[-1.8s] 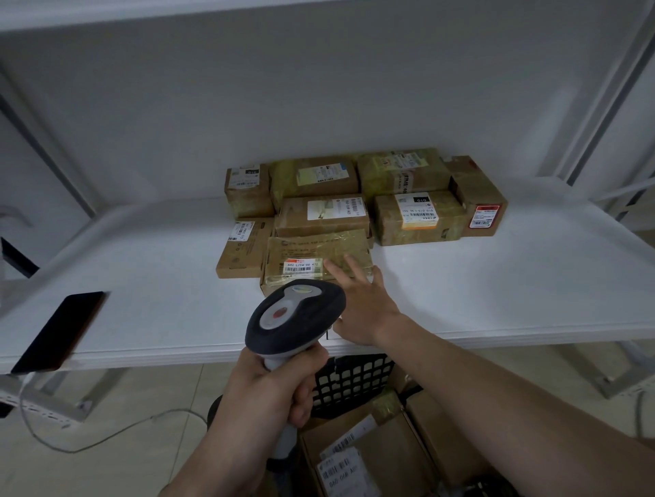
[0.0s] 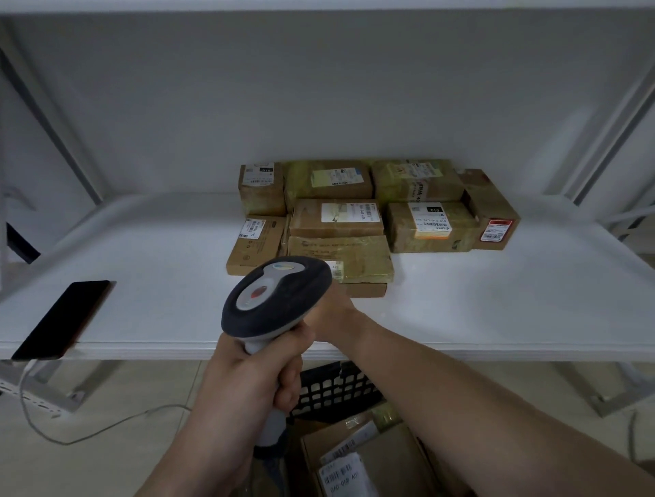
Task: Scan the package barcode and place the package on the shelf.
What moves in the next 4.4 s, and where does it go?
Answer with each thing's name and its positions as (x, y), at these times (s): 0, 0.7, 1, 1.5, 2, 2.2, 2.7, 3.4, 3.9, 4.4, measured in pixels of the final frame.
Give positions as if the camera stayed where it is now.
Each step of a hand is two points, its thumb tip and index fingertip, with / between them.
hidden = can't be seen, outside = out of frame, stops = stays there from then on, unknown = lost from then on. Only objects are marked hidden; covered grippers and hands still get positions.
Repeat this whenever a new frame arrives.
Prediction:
black and gray barcode scanner: (274, 302) (298, 303) (302, 305) (368, 358) (359, 350) (361, 344) (343, 326) (339, 307) (342, 303) (340, 314)
wide flat box covered in yellowish tape: (339, 263) (358, 278) stops
flat brown box with 060 label: (366, 458) (366, 458) (366, 458) (366, 458) (365, 478) (367, 481) (409, 375) (437, 267) (435, 270) (436, 275)
left hand: (313, 335)/(307, 347) (330, 331)/(323, 358) (339, 336)/(330, 351) (390, 396)/(364, 421) (377, 383)/(354, 403) (377, 377)/(355, 395) (375, 367)/(350, 384) (379, 342)/(364, 354) (379, 336)/(370, 352) (386, 353)/(372, 358)
right hand: (298, 296)/(292, 290) (345, 316)/(339, 280) (349, 329)/(343, 312) outside/(382, 440) (404, 473)/(382, 419) (404, 478)/(381, 429) (434, 367)/(434, 325) (477, 230)/(479, 225) (478, 234)/(478, 230) (478, 241)/(478, 235)

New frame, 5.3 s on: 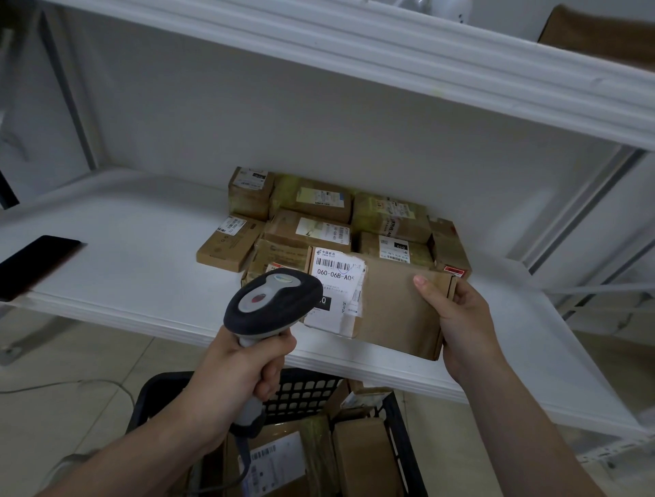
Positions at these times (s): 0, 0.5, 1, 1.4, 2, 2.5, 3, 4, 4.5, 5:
black and gray barcode scanner: (271, 307) (274, 308) (275, 312) (290, 319) (294, 323) (297, 321) (292, 323) (300, 331) (276, 323) (259, 315)
flat brown box with 060 label: (379, 302) (380, 301) (405, 336) (412, 347) (410, 313) (395, 301) (389, 307) stops
small brown box with orange-topped white label: (367, 457) (367, 457) (367, 457) (367, 457) (367, 457) (367, 457) (367, 457) (367, 457) (354, 469) (321, 450)
left hand: (298, 348)/(290, 357) (299, 347)/(287, 362) (298, 347)/(292, 356) (313, 352)/(307, 359) (320, 357)/(306, 369) (318, 357)/(309, 367) (312, 356)/(294, 369) (316, 367)/(294, 379) (292, 359)/(281, 370) (275, 351)/(267, 362)
right hand: (419, 278)/(422, 273) (418, 277)/(423, 273) (442, 298)/(442, 322) (428, 323)/(437, 317) (377, 366)/(375, 329) (358, 355)/(362, 312) (346, 354)/(349, 340) outside/(358, 431) outside/(360, 442) (351, 383)/(346, 415)

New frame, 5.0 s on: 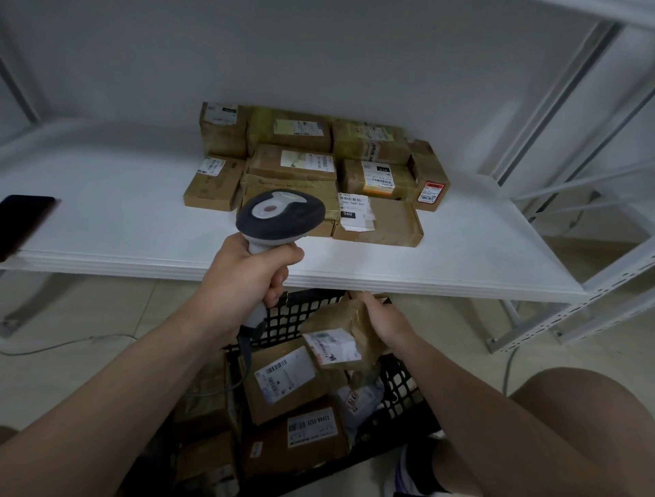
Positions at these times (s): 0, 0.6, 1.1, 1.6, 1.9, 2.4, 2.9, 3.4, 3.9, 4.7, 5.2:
black and gray barcode scanner: (279, 220) (281, 222) (290, 224) (282, 210) (296, 218) (306, 218) (302, 225) (308, 224) stops
small brown box with orange-topped white label: (343, 335) (321, 373) (344, 387) (357, 228) (367, 191) (368, 197) (364, 205) (363, 208) (372, 208) stops
left hand: (299, 250)/(294, 259) (299, 253)/(293, 264) (306, 251)/(297, 266) (311, 236)/(301, 248) (324, 247)/(312, 256) (330, 242)/(317, 258) (329, 250)/(318, 264) (335, 249)/(323, 262) (341, 255)/(330, 265) (337, 254)/(328, 267) (335, 252)/(324, 265)
right hand: (357, 287)/(353, 317) (305, 361)/(322, 313) (338, 390)/(347, 367) (361, 262)/(376, 221) (352, 234)/(360, 208) (351, 242)/(363, 213) (350, 246)/(369, 219) (351, 245)/(372, 219) stops

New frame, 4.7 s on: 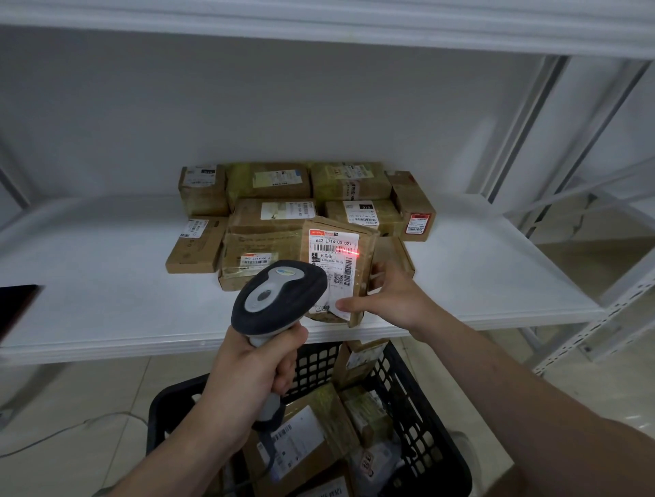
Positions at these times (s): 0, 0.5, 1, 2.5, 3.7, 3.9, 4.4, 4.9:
black and gray barcode scanner: (277, 301) (276, 301) (275, 301) (275, 302) (332, 302) (336, 305) (335, 304) (313, 323)
small brown box with orange-topped white label: (338, 271) (336, 271) (336, 271) (329, 284) (446, 264) (442, 262) (436, 249) (436, 250)
left hand: (303, 330)/(298, 342) (302, 328)/(295, 339) (303, 329)/(296, 341) (308, 325)/(296, 346) (350, 328)/(342, 341) (365, 330)/(345, 345) (358, 330)/(345, 347) (328, 351)/(312, 367)
right hand: (335, 304)/(358, 267) (334, 303)/(357, 266) (340, 305)/(356, 275) (334, 308)/(344, 281) (459, 267)/(486, 261) (454, 269)/(461, 261) (445, 262)/(447, 255) (362, 352)/(369, 346)

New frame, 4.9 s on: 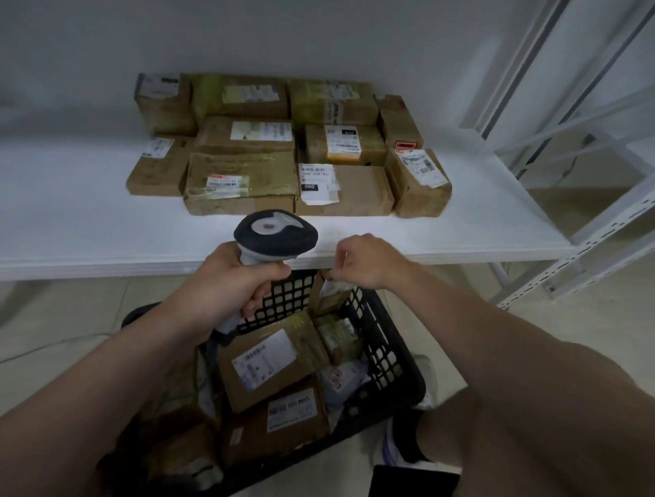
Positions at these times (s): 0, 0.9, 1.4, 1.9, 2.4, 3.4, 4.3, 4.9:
black and gray barcode scanner: (274, 239) (235, 264) (234, 249) (175, 195) (186, 186) (203, 196) (215, 198) (313, 188)
flat box with blue-topped label and yellow tape: (272, 360) (271, 365) (275, 363) (286, 235) (283, 190) (292, 193) (295, 192) (479, 160)
left hand: (289, 267)/(272, 282) (246, 289)/(242, 287) (248, 275)/(241, 277) (217, 225)/(206, 239) (226, 213)/(226, 219) (238, 222)/(234, 236) (248, 224)/(245, 238) (333, 217)/(327, 232)
right hand: (331, 277)/(339, 272) (278, 370)/(275, 321) (288, 355)/(283, 338) (300, 249)/(307, 219) (301, 214)/(307, 178) (305, 219)/(309, 192) (308, 213)/(313, 189) (515, 157)/(520, 159)

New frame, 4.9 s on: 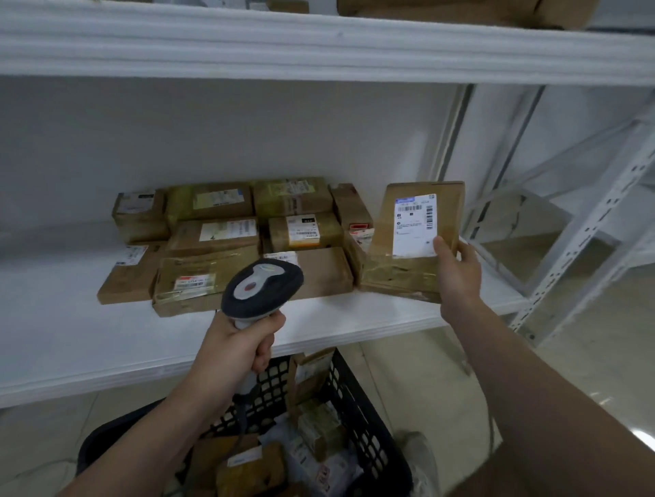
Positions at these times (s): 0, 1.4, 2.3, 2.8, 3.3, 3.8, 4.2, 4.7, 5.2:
black and gray barcode scanner: (261, 292) (320, 307) (304, 287) (296, 290) (237, 344) (183, 394) (192, 379) (201, 381) (207, 380)
flat box with blue-topped label and yellow tape: (413, 241) (446, 267) (391, 220) (388, 220) (386, 225) stops
long narrow brown box with white label: (310, 376) (310, 376) (310, 376) (310, 376) (310, 376) (310, 376) (310, 376) (298, 383) (302, 390)
left hand: (282, 315)/(276, 331) (333, 330)/(325, 343) (319, 304)/(308, 315) (308, 309)/(301, 318) (247, 372)/(231, 391) (194, 433)/(193, 409) (196, 411)/(185, 409) (206, 415)/(196, 408) (213, 415)/(203, 404)
right hand: (440, 237)/(448, 236) (411, 298)/(429, 283) (386, 227)/(382, 230) (390, 224)/(387, 225) (297, 297)/(304, 308) (255, 434)/(260, 421) (288, 398)/(285, 368) (300, 390)/(296, 376) (315, 398)/(297, 363)

